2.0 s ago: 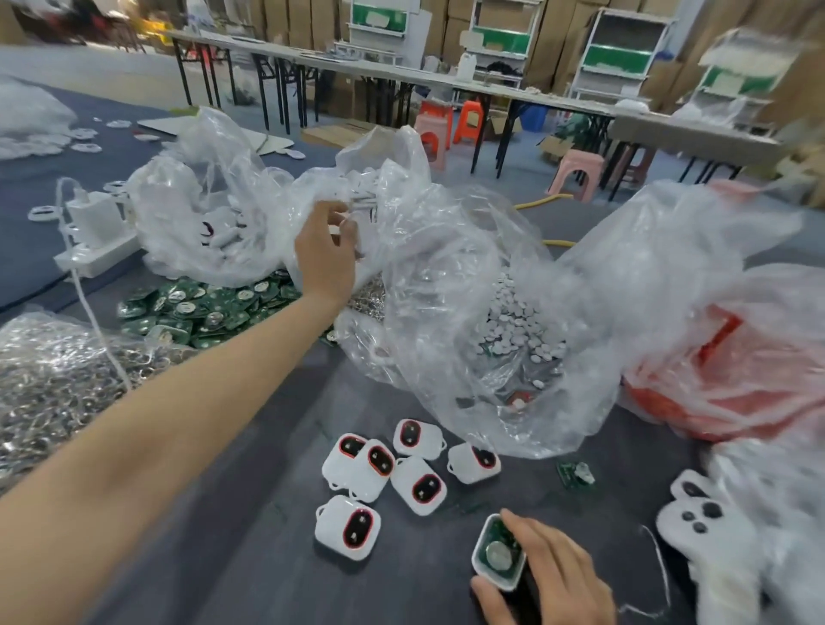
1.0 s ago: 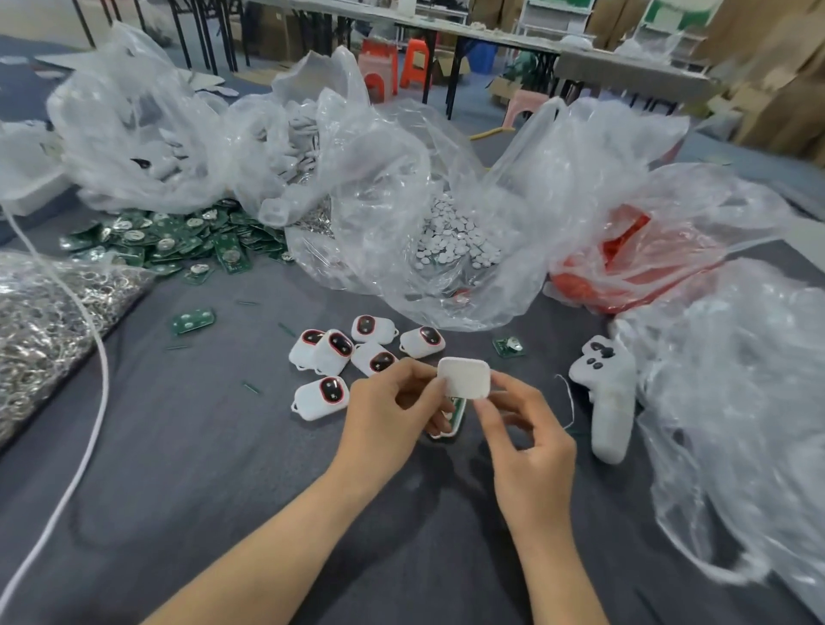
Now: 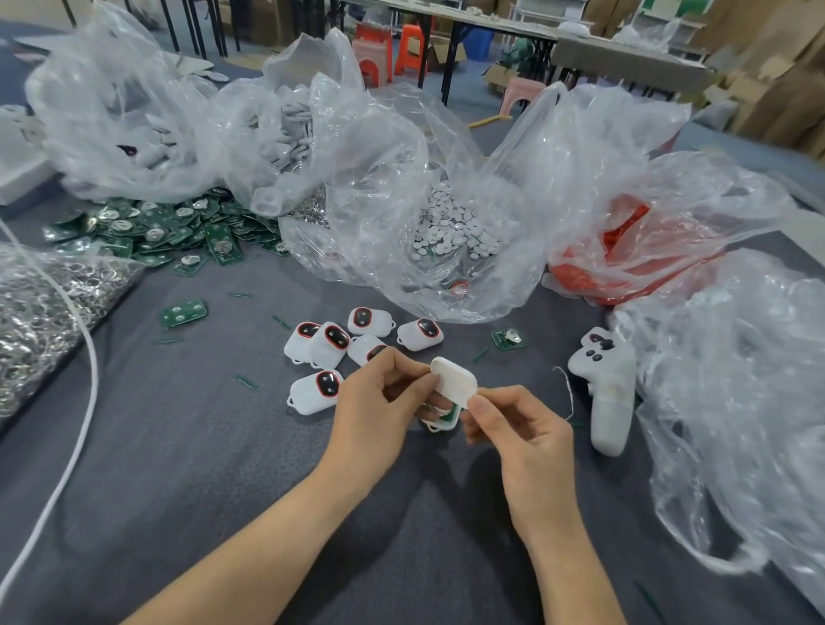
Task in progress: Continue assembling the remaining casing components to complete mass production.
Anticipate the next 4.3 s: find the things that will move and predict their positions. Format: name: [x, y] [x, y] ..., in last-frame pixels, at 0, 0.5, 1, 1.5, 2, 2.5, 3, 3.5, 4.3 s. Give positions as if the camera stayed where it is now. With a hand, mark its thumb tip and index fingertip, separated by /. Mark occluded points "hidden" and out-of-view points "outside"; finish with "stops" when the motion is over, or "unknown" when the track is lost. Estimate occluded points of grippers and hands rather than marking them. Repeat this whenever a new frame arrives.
white back cover: [452, 381] [478, 386] [524, 396] [497, 405] [439, 402] [439, 403] [441, 405] [433, 374] [439, 386]
white remote casing with circuit board: [443, 416] [443, 416] [443, 416] [433, 412] [417, 408] [425, 406] [435, 413] [426, 387] [440, 399]
left hand: [429, 379]/[428, 384] [450, 392]/[453, 388] [473, 444]/[443, 347] [440, 429]/[442, 332] [435, 422]/[442, 332] [435, 415]/[430, 399] [438, 421]/[439, 384] [431, 367]/[438, 360] [426, 372]/[437, 373]
right hand: [470, 401]/[463, 401] [493, 393]/[476, 375] [512, 408]/[530, 387] [499, 426]/[497, 393] [444, 414]/[437, 382] [447, 422]/[439, 389] [446, 413]/[441, 392] [431, 385]/[443, 370] [437, 385]/[444, 368]

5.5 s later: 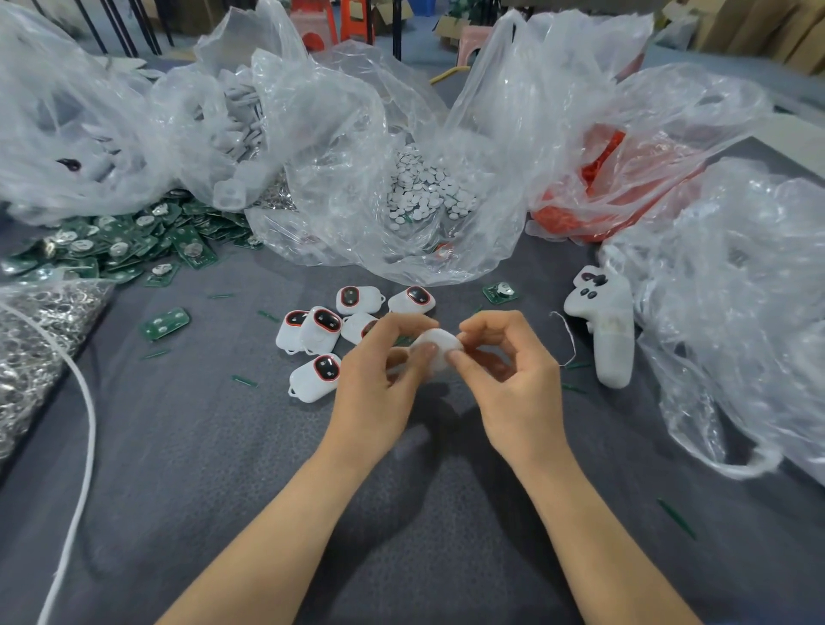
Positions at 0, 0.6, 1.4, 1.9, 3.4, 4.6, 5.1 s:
white remote casing with circuit board: [436, 354] [425, 349] [454, 342] [463, 357] [428, 337] [440, 341] [436, 342]
clear plastic bag of white shells: [712, 258] [712, 258] [712, 258] [712, 258] [712, 258] [712, 258] [740, 255]
left hand: [431, 343]/[442, 328] [428, 340]/[427, 326] [437, 354]/[451, 351] [447, 365]/[455, 368] [421, 339]/[400, 294] [467, 362]/[469, 328] [457, 361]/[462, 337]
right hand: [447, 351]/[462, 329] [436, 346]/[451, 322] [458, 337]/[456, 338] [453, 344]/[455, 359] [437, 351]/[442, 308] [592, 199]/[593, 191] [749, 125]/[758, 166]

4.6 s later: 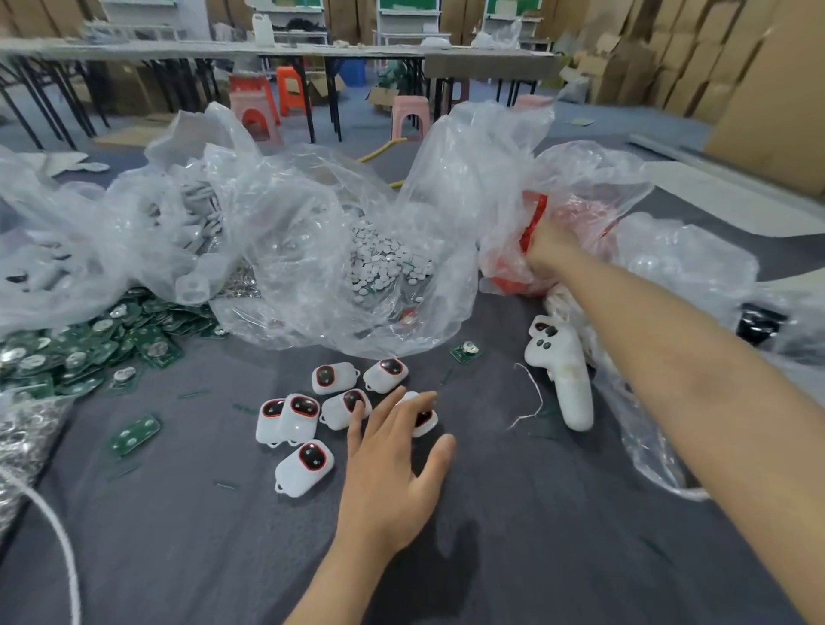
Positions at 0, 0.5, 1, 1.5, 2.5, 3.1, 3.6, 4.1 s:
clear plastic bag of white shells: [670, 273] [647, 303] [643, 312] [629, 314] [620, 311] [627, 311] stops
left hand: [448, 434]/[444, 397] [439, 433]/[439, 406] [433, 437]/[440, 415] [418, 440]/[432, 420] [413, 439]/[436, 421] [408, 444]/[433, 427] stops
right hand: [531, 256]/[531, 248] [642, 194]/[656, 225] [667, 294]/[668, 309] [619, 267]/[626, 277] [636, 284]/[630, 289] [649, 304]/[645, 308] [647, 301]/[642, 301] [646, 301]/[652, 307]

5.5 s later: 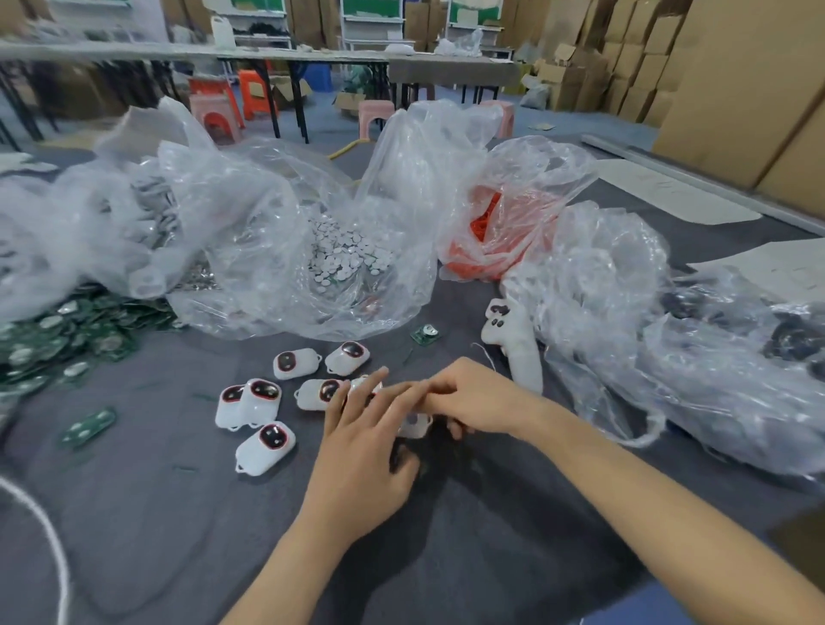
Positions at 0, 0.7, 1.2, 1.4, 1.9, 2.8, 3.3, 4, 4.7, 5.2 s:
white front shell with holes: [414, 424] [450, 463] [447, 464] [452, 457] [453, 458] [451, 463] [452, 461] [445, 459] [451, 459] [450, 454]
red oval trim ring: hidden [471, 432] [469, 436] [466, 432] [459, 439] [459, 443] [458, 445] [454, 445] stops
left hand: [401, 454]/[426, 387] [406, 452]/[453, 425] [464, 489]/[448, 434] [451, 481]/[449, 406] [454, 479]/[447, 424] [446, 480]/[454, 437] [442, 480]/[447, 445] [447, 482]/[450, 453] [445, 480]/[455, 459] [475, 463]/[457, 424]
right hand: [405, 401]/[418, 423] [462, 450]/[470, 444] [458, 458]/[468, 453] [456, 456]/[476, 434] [460, 447]/[455, 432] [450, 454]/[449, 436] [466, 457]/[451, 438] [464, 456]/[460, 439] [460, 456]/[468, 432] [456, 434]/[465, 433]

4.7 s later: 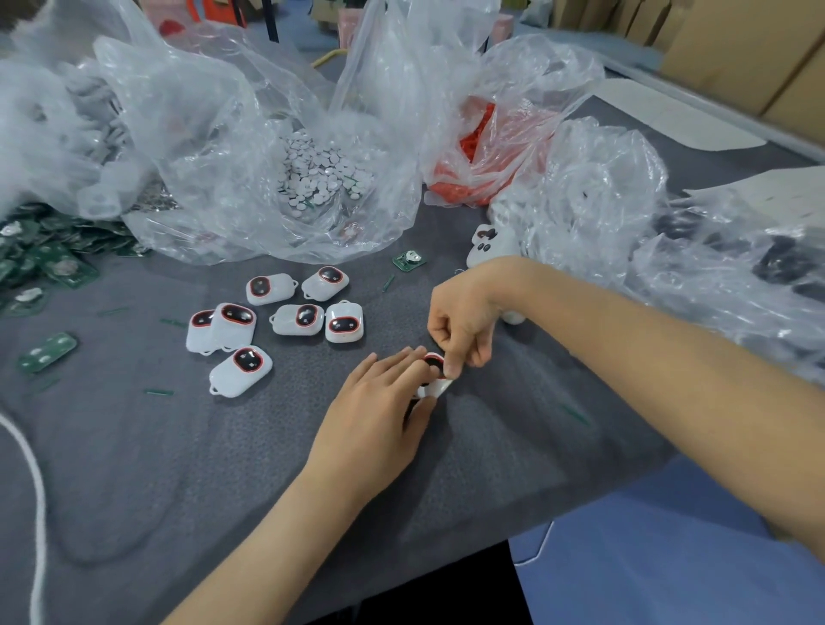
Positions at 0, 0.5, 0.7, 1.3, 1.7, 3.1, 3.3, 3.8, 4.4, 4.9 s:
white front shell with holes: [433, 379] [433, 374] [422, 363] [418, 362] [420, 359] [388, 329] [388, 329] [394, 333] [403, 338] [405, 334]
red oval trim ring: [433, 365] [435, 360] [428, 350] [426, 352] [425, 352] [384, 318] [386, 318] [391, 322] [403, 329] [407, 329]
black oval button insert: hidden hidden hidden hidden [647, 151] [423, 306] [420, 307] [391, 323] [403, 329] [407, 329]
left hand: [427, 397]/[437, 378] [457, 382]/[440, 346] [428, 373]/[438, 338] [425, 370]/[439, 347] [423, 357]/[447, 331] [389, 327]/[383, 299] [392, 327]/[384, 299] [391, 334]/[389, 302] [403, 344]/[399, 304] [402, 339]/[399, 302]
right hand: [443, 376]/[451, 354] [439, 355]/[448, 354] [663, 188]/[660, 201] [672, 248]/[660, 254] [657, 156]/[653, 150] [420, 317]/[432, 300] [418, 319]/[421, 294] [405, 317]/[401, 313] [406, 332]/[408, 303] [407, 334]/[402, 302]

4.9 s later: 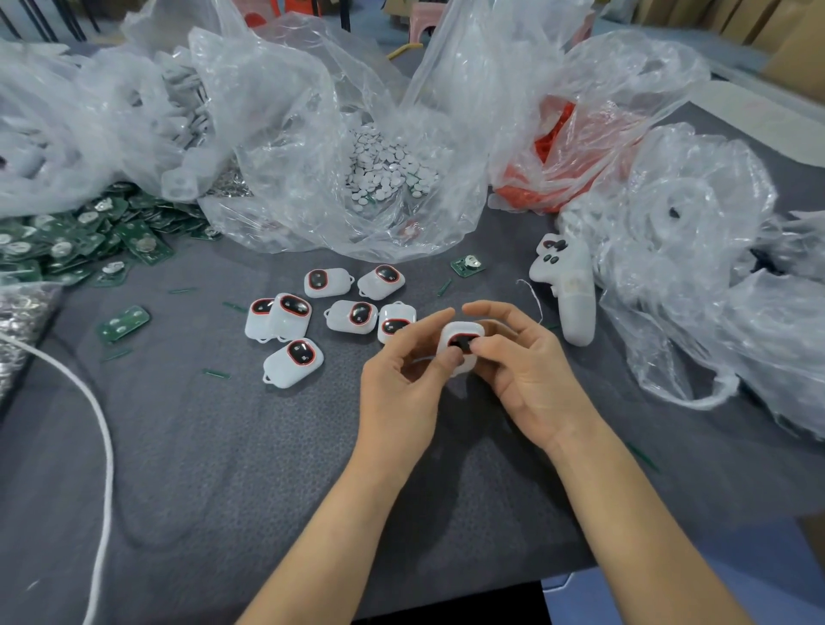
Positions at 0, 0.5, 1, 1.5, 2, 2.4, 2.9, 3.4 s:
white remote casing with circuit board: [396, 322] [396, 322] [396, 322] [396, 322] [396, 322] [418, 344] [408, 339] [408, 339]
white front shell with holes: [460, 347] [467, 353] [483, 362] [487, 347] [488, 345] [497, 336] stops
red oval trim ring: [463, 341] [468, 344] [485, 356] [489, 337] [490, 333] [500, 324] stops
black oval button insert: [463, 341] [468, 344] [485, 356] [489, 337] [490, 333] [500, 324] stops
white remote with red and black face: [352, 317] [352, 317] [352, 317] [352, 317] [362, 334] [348, 342] stops
left hand: [457, 351]/[458, 313] [463, 350]/[465, 343] [476, 363]/[477, 354] [438, 353]/[452, 318] [387, 335]/[365, 304] [406, 347]/[446, 335] [372, 279]/[413, 267] [324, 294]/[359, 266]
right hand: [462, 346]/[461, 312] [458, 353]/[468, 324] [475, 366]/[492, 341] [490, 332]/[497, 321] [493, 329]/[493, 316] [502, 318]/[506, 307] [508, 312]/[510, 302] [505, 311]/[507, 299]

